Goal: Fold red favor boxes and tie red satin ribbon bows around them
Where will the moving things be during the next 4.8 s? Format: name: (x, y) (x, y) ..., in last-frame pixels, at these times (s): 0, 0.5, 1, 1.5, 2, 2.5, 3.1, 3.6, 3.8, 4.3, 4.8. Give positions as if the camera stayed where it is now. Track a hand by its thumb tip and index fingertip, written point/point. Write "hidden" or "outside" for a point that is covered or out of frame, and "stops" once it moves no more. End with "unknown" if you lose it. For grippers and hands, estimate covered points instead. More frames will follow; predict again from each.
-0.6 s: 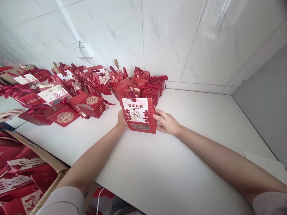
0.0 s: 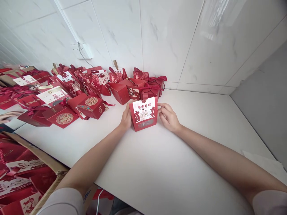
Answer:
red favor box with white illustrated card and window: (144, 113) (144, 112) (143, 110) (143, 110) (143, 110) (145, 108) (146, 105) (145, 105) (145, 105) (142, 106) (142, 106)
left hand: (131, 109)/(135, 104) (140, 116)/(136, 102) (139, 113)/(141, 108) (139, 113)/(141, 109) (139, 111)/(140, 107) (137, 107)/(140, 103) (141, 112)/(144, 102) (139, 113)/(142, 101) (138, 113)/(142, 102) (132, 108)/(137, 101) (134, 107)/(135, 100)
right hand: (162, 113)/(157, 115) (154, 119)/(153, 109) (152, 122)/(150, 117) (152, 122)/(150, 117) (152, 122)/(150, 117) (152, 124)/(153, 105) (154, 121)/(152, 104) (154, 120)/(152, 105) (154, 120)/(152, 104) (152, 123)/(155, 101) (153, 123)/(149, 109)

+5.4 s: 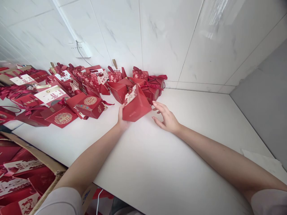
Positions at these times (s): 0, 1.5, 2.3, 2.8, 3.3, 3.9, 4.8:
red favor box with white illustrated card and window: (136, 105) (154, 144) (145, 110) (142, 116) (144, 113) (144, 106) (141, 107)
left hand: (126, 104)/(133, 102) (159, 163)/(161, 109) (137, 110)/(141, 112) unknown
right hand: (154, 119)/(153, 104) (153, 121)/(148, 110) (157, 116)/(153, 106) (156, 119)/(152, 117) (154, 126)/(151, 110) (155, 117)/(155, 102) (158, 114)/(152, 108)

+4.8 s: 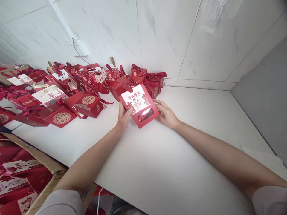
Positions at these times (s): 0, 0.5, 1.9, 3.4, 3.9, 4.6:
red favor box with white illustrated card and window: (139, 106) (160, 126) (158, 130) stops
left hand: (132, 109)/(129, 98) (151, 129)/(154, 119) (165, 118)/(158, 115) (153, 115)/(154, 119) (153, 116)/(153, 119) (154, 117)/(156, 119)
right hand: (157, 112)/(151, 107) (158, 111)/(160, 77) (173, 121)/(168, 119) (166, 119)/(167, 122) (167, 119)/(168, 122) (169, 120)/(175, 121)

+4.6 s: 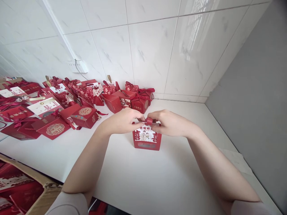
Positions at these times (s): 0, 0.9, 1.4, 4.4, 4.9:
left hand: (143, 124)/(146, 126) (143, 125)/(141, 128) (152, 126)/(146, 127) unknown
right hand: (155, 126)/(158, 126) (155, 126)/(156, 128) (152, 122)/(149, 123) (144, 132)/(143, 132) (144, 132)/(142, 133)

